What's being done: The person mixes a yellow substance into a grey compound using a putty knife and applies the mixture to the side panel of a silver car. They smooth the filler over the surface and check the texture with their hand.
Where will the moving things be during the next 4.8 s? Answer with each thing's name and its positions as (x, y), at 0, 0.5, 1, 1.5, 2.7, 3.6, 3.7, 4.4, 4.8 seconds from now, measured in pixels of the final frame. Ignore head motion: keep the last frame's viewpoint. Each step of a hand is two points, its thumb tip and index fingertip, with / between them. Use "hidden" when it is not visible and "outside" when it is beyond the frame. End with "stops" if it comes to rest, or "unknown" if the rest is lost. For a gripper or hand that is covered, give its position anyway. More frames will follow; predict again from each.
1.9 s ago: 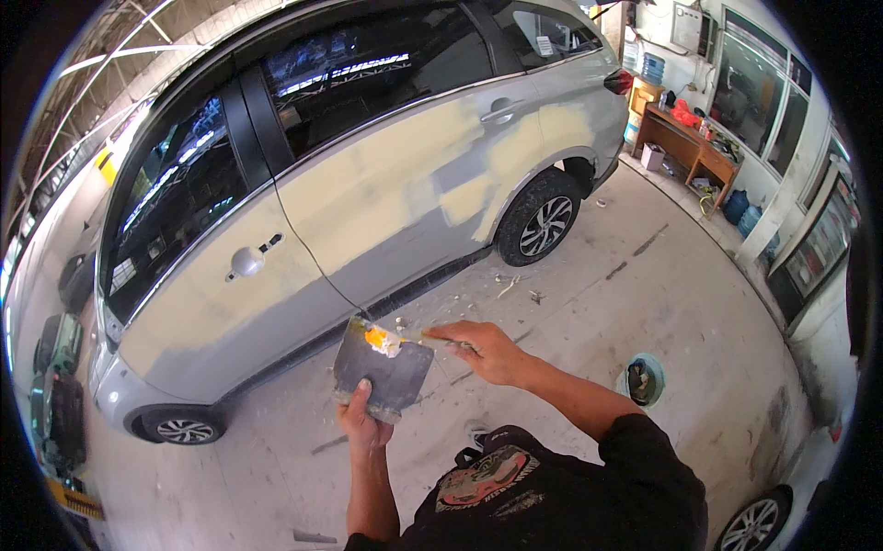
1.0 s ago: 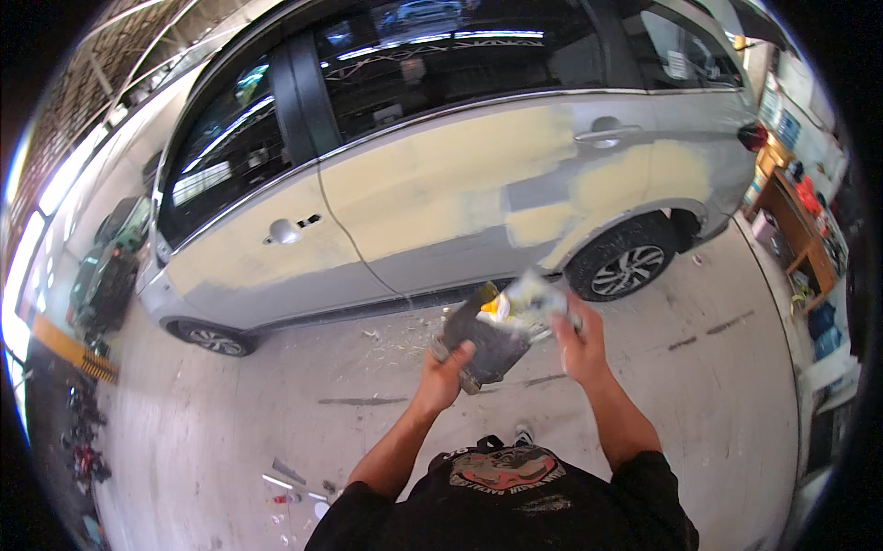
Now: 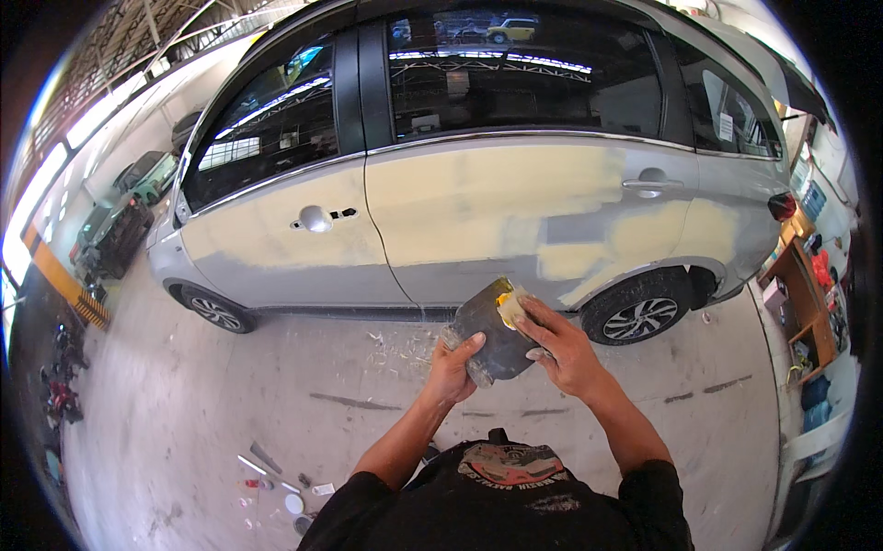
wide dark metal scraper with filler: (491, 335) (524, 338) (424, 325) (389, 342) (116, 274) (155, 405) (148, 408) hidden (106, 541)
pale filler-coated putty knife: (521, 314) (564, 317) (486, 298) (423, 318) (349, 323) (300, 320) (296, 320) (235, 332) (228, 307)
left hand: (482, 337)/(485, 318) (517, 340)/(515, 311) (417, 335)/(411, 306) (377, 349)/(384, 335) (102, 285)/(106, 280) (152, 414)/(152, 404) (143, 416)/(142, 407) unknown
right hand: (533, 351)/(517, 318) (564, 330)/(555, 300) (497, 307)/(486, 285) (432, 328)/(413, 311) (357, 324)/(348, 316) (299, 328)/(292, 323) (293, 328)/(287, 322) (238, 322)/(236, 325) (230, 299)/(230, 303)

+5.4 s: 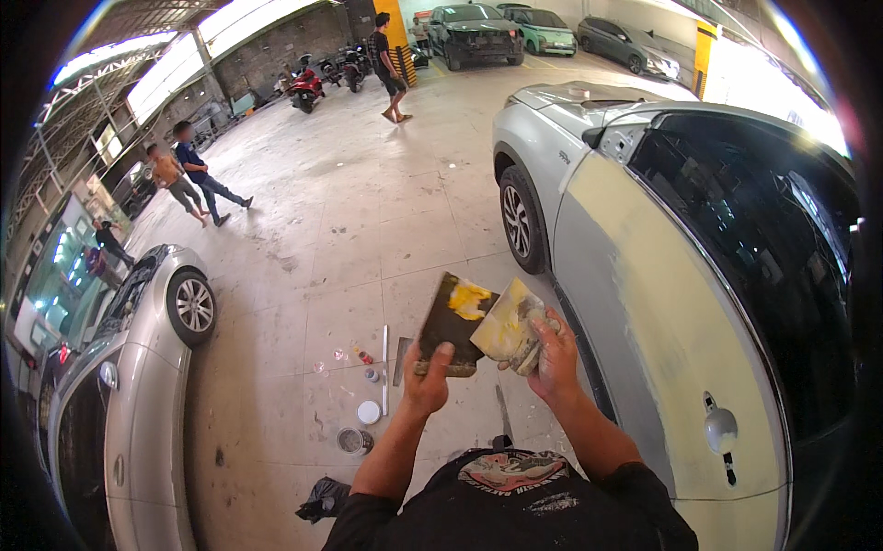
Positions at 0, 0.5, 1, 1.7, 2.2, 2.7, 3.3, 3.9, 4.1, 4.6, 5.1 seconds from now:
wide dark metal scraper with filler: (453, 322) (466, 343) (472, 350) (480, 357) (489, 362) (487, 358) (505, 364) (508, 360) (507, 359) (507, 361) (493, 348)
pale filler-coated putty knife: (513, 326) (507, 336) (503, 336) (523, 348) (531, 351) (553, 338) (554, 362) (570, 383) (572, 350) (573, 359) (585, 353)
left hand: (446, 348)/(446, 317) (451, 349)/(459, 334) (452, 353)/(462, 336) (464, 369)/(473, 353) (460, 367)/(471, 350) (466, 372)/(478, 355) (487, 372)/(497, 358) (483, 369)/(499, 351) (484, 368)/(499, 351) (487, 370)/(497, 351) (473, 360)/(481, 340)
right hand: (537, 318)/(524, 304) (523, 350)/(511, 328) (519, 356)/(498, 340) (522, 359)/(512, 327) (538, 369)/(527, 338) (551, 368)/(547, 332) (558, 379)/(553, 345) (564, 390)/(559, 363) (572, 375)/(571, 342) (575, 383)/(571, 354) (592, 376)/(589, 355)

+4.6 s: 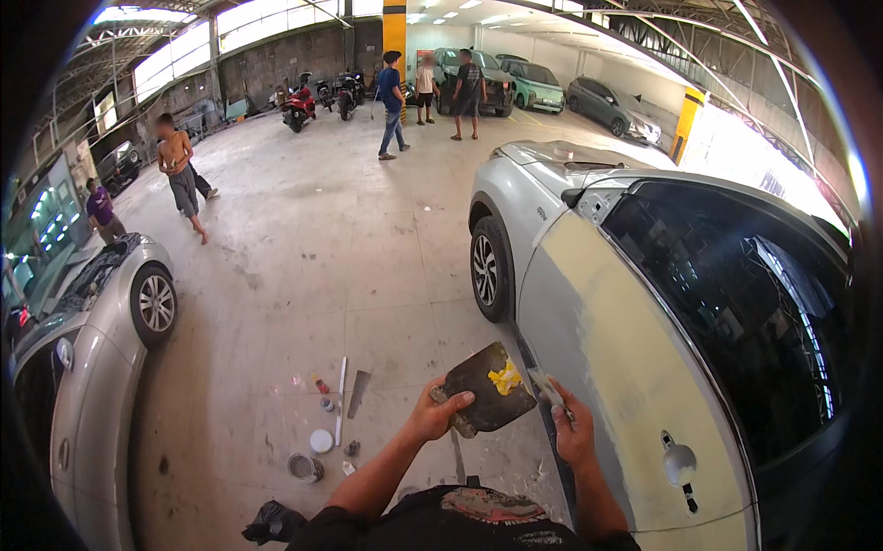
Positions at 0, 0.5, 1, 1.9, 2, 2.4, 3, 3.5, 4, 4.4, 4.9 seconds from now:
wide dark metal scraper with filler: (487, 390) (475, 377) (496, 405) (469, 390) (474, 391) (466, 371) (478, 384) (455, 388) (435, 374) (414, 385) (398, 393)
pale filler-coated putty knife: (548, 390) (558, 386) (532, 390) (503, 382) (502, 374) (527, 393) (528, 371) (504, 381) (506, 391) (463, 379) (442, 369)
left hand: (469, 397)/(477, 380) (456, 386)/(463, 369) (492, 420)/(494, 391) (457, 388)/(466, 377) (459, 386)/(468, 375) (440, 376)/(450, 358) (467, 391)/(476, 367) (435, 389)/(445, 369) (408, 381)/(418, 360) (407, 398)/(409, 365) (377, 386)/(390, 374)
right hand: (549, 412)/(546, 385) (564, 407)/(562, 389) (542, 403)/(550, 383) (527, 399)/(506, 380) (517, 402)/(500, 378) (533, 409)/(529, 386) (538, 387)/(531, 368) (517, 406)/(503, 386) (514, 398)/(510, 373) (488, 375)/(480, 356) (464, 396)/(437, 381)

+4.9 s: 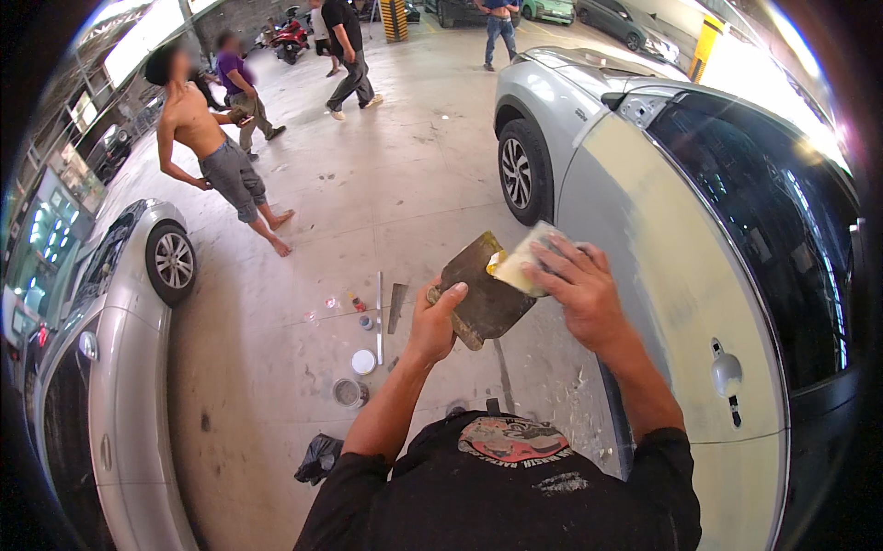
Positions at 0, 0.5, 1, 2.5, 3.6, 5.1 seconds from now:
wide dark metal scraper with filler: (483, 291) (509, 289) (548, 266) (666, 474) (618, 546) outside
pale filler-coated putty knife: (533, 260) (545, 261) (651, 310) (671, 513) outside outside
left hand: (461, 284)/(471, 271) (488, 282)/(500, 263) (520, 267)/(535, 250) (665, 464)/(684, 448) (615, 535)/(634, 531) outside
right hand: (556, 288)/(530, 273) (560, 297)/(540, 270) (644, 329)/(651, 304) (641, 526)/(671, 513) outside outside

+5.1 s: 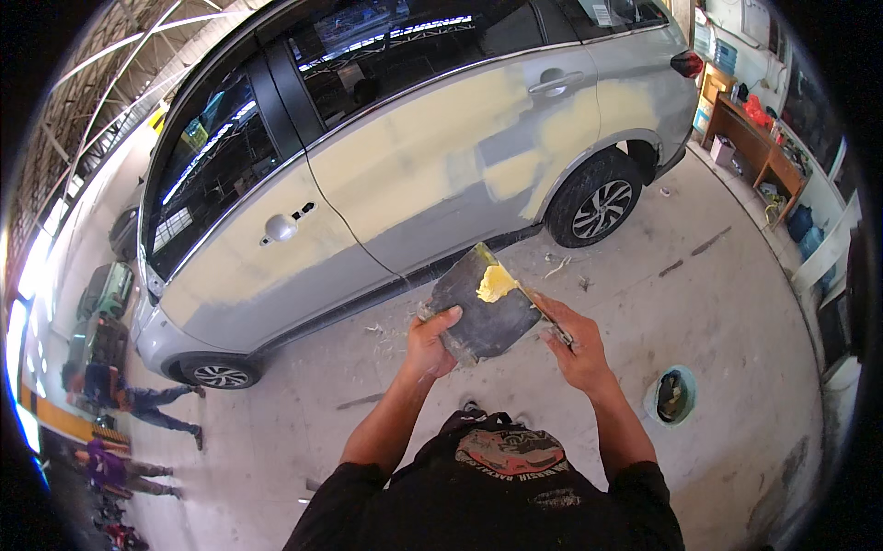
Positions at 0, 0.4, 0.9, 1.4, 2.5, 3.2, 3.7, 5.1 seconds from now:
wide dark metal scraper with filler: (481, 306) (447, 280) (464, 266) (544, 216) (550, 210) (561, 217) (565, 195) (500, 209)
pale filler-coated putty knife: (546, 317) (502, 288) (499, 247) (589, 215) (582, 177) (582, 195) (593, 199) (534, 196)
left hand: (454, 312)/(461, 287) (447, 303)/(440, 273) (457, 269)/(460, 253) (537, 219)/(524, 206) (538, 212)/(534, 201) (551, 217)/(543, 208) (575, 209)/(555, 187) (486, 211)/(484, 204)
right hand: (551, 325)/(540, 300) (531, 281)/(523, 268) (515, 278)/(497, 259) (590, 226)/(578, 199) (600, 193)/(581, 182) (599, 224)/(585, 200) (609, 187)/(597, 185) (557, 212)/(543, 191)

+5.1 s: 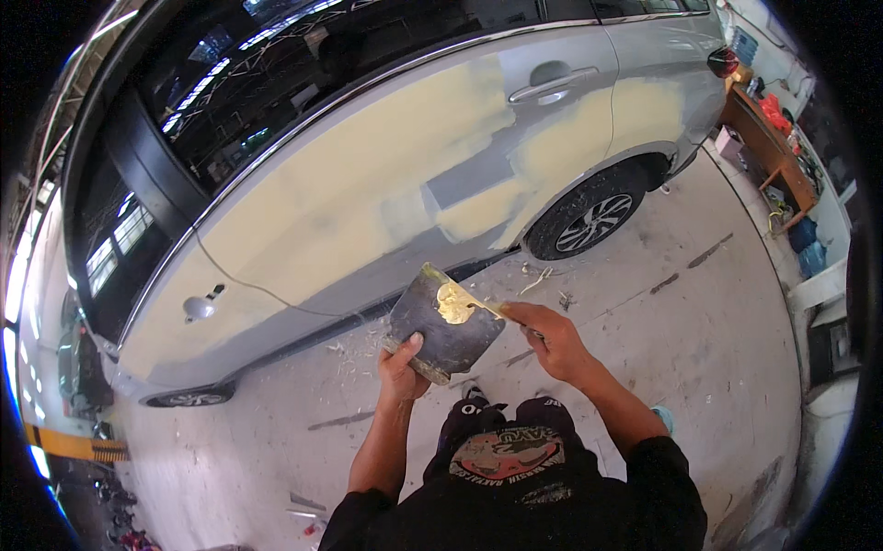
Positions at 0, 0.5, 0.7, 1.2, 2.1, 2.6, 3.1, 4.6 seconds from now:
wide dark metal scraper with filler: (441, 325) (454, 297) (472, 298) (442, 313) (454, 305) (459, 285) (421, 256) (366, 185)
pale filler-coated putty knife: (494, 310) (505, 276) (492, 274) (452, 289) (470, 284) (486, 278) (519, 245) (530, 184)
left hand: (419, 337)/(420, 312) (435, 305)/(443, 290) (454, 304)/(461, 292) (433, 322)/(434, 308) (444, 314)/(447, 301) (451, 292)/(450, 282) (407, 268)/(402, 253) (357, 209)/(343, 193)
right hand: (527, 334)/(509, 308) (522, 284)/(513, 270) (509, 284)/(499, 273) (464, 203)/(470, 179) (476, 286)/(470, 274) (499, 292)/(489, 279) (522, 253)/(522, 242) (529, 198)/(530, 181)

